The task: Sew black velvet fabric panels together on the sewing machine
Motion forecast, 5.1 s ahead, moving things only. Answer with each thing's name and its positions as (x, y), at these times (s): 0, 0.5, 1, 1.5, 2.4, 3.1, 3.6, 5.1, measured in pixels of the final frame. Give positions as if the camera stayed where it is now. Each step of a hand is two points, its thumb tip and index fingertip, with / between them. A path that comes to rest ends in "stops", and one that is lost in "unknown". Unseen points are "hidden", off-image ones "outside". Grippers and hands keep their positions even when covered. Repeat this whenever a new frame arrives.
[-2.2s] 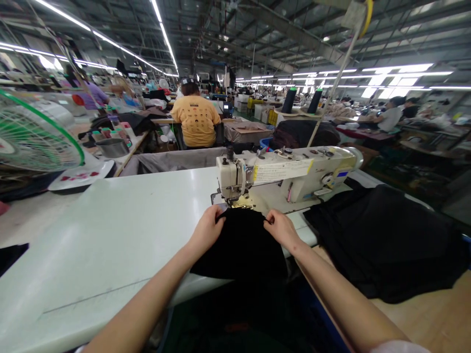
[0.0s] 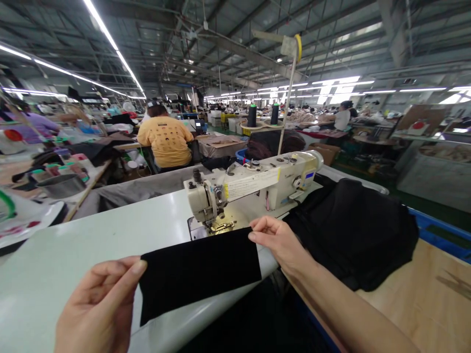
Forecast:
black velvet fabric panel: (200, 273) (145, 296) (180, 308) (182, 292) (177, 264) (170, 228) (156, 230) (151, 226)
black velvet fabric panel: hidden hidden hidden hidden hidden hidden (340, 219) (334, 257)
left hand: (145, 266)/(124, 273) (139, 228)/(128, 230) (201, 240)/(198, 239) (204, 233)/(204, 229) (210, 291)/(223, 278) (200, 239)/(208, 235) (189, 237)/(197, 229) (288, 211)/(282, 221)
right hand: (249, 237)/(256, 237) (232, 293)/(230, 291) (235, 299)/(229, 308) (232, 296)/(226, 304) (227, 279)/(217, 280) (217, 243)/(210, 236) (330, 228)/(334, 228) (352, 238)/(317, 222)

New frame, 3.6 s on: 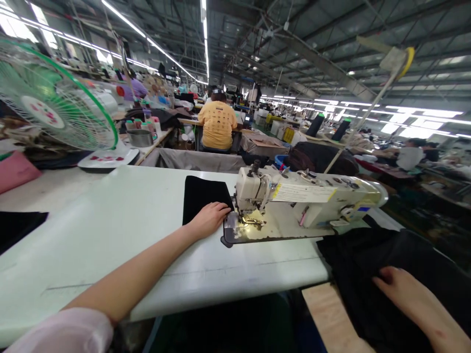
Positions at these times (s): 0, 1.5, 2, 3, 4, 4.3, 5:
black velvet fabric panel: (394, 270) (430, 312) (321, 253) (230, 278) (244, 294) (249, 283) (241, 257)
left hand: (225, 214)/(232, 210) (368, 234)/(356, 242) (293, 203)/(274, 203) (206, 256)/(191, 272) (183, 337)/(220, 312) (208, 272)/(206, 286) (220, 231)/(218, 232)
right hand: (375, 272)/(381, 276) outside/(405, 262) (376, 227)/(361, 221) (270, 267)/(282, 285) (319, 292)/(312, 286) (289, 248)/(289, 255) (263, 233)/(266, 233)

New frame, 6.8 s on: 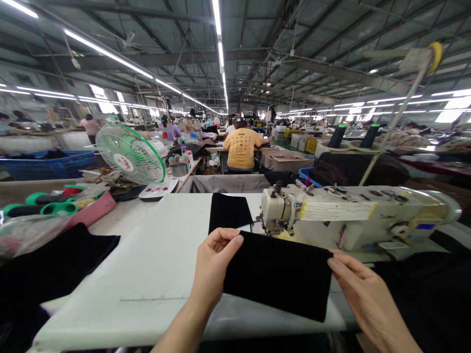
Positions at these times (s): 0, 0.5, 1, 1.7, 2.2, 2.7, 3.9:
black velvet fabric panel: (278, 274) (277, 260) (277, 266) (247, 293) (247, 303) (247, 282) (244, 227)
left hand: (243, 237)/(237, 241) (246, 237)/(231, 234) (244, 242)/(232, 237) (253, 221)/(250, 221) (266, 247)/(267, 245) (267, 236)/(267, 233) (269, 252)/(273, 251)
right hand: (329, 260)/(328, 258) (332, 257)/(331, 258) (340, 255)/(343, 261) (304, 331)/(305, 334) (298, 331)/(292, 338) (296, 316)/(286, 317) (280, 255)/(273, 252)

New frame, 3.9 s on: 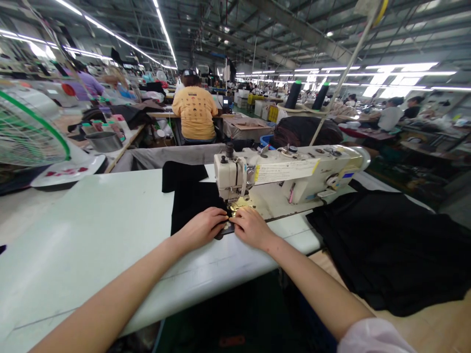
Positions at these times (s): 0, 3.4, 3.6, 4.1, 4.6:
black velvet fabric panel: (196, 204) (172, 190) stops
black velvet fabric panel: hidden (346, 262) (332, 278) (338, 305) (216, 284)
left hand: (224, 224)/(229, 222) (306, 190)/(296, 192) (319, 200)/(298, 198) (328, 206)/(290, 196) unknown

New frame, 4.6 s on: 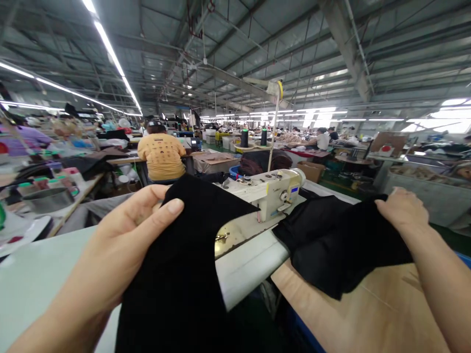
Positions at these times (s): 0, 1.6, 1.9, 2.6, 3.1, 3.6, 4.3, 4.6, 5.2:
black velvet fabric panel: (180, 265) (174, 328) (185, 296) (190, 303) (183, 293) (194, 286) (196, 280) (195, 280) (199, 270)
black velvet fabric panel: (357, 240) (337, 255) stops
left hand: (187, 207)/(181, 196) outside (163, 269)/(160, 279) (160, 286)/(167, 270) (133, 287)/(141, 280) (137, 276)/(148, 269) (139, 266)/(135, 269) (139, 266)/(134, 274) (149, 269)/(126, 278)
right hand: (362, 189)/(375, 190) (226, 322)/(225, 333) (215, 260)/(221, 264) (212, 258)/(221, 259) (220, 252)/(222, 252) (237, 240)/(240, 236) (239, 238)/(241, 233) (237, 239)/(239, 235) (236, 235)/(239, 235)

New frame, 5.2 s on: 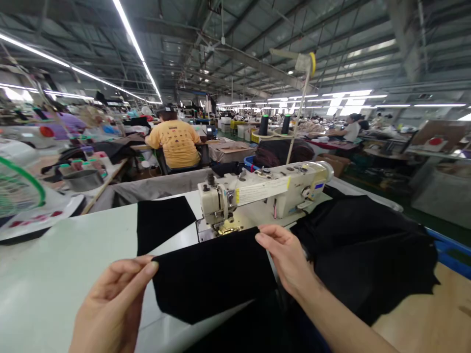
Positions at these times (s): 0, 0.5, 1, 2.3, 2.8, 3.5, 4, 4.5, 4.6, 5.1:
black velvet fabric panel: (213, 274) (168, 292) (183, 317) (189, 274) (185, 239) (175, 229) (141, 238) (156, 236) stops
black velvet fabric panel: (375, 265) (375, 265) (375, 265) (375, 265) (375, 265) (375, 265) (372, 257) (369, 278) (367, 289) (284, 265)
left hand: (159, 266)/(137, 273) (126, 252)/(113, 258) (208, 243)/(208, 243) (220, 309)/(231, 300) (215, 258)/(221, 256) (210, 243)/(210, 228) (181, 247)/(184, 236) (218, 264)/(230, 248) (259, 280)/(263, 245) (241, 224)/(236, 232)
right hand: (256, 237)/(259, 235) (242, 283)/(242, 274) (240, 309)/(229, 319) (235, 298)/(225, 297) (225, 254)/(220, 255) (262, 260)/(255, 252) (346, 257)/(347, 260) unknown

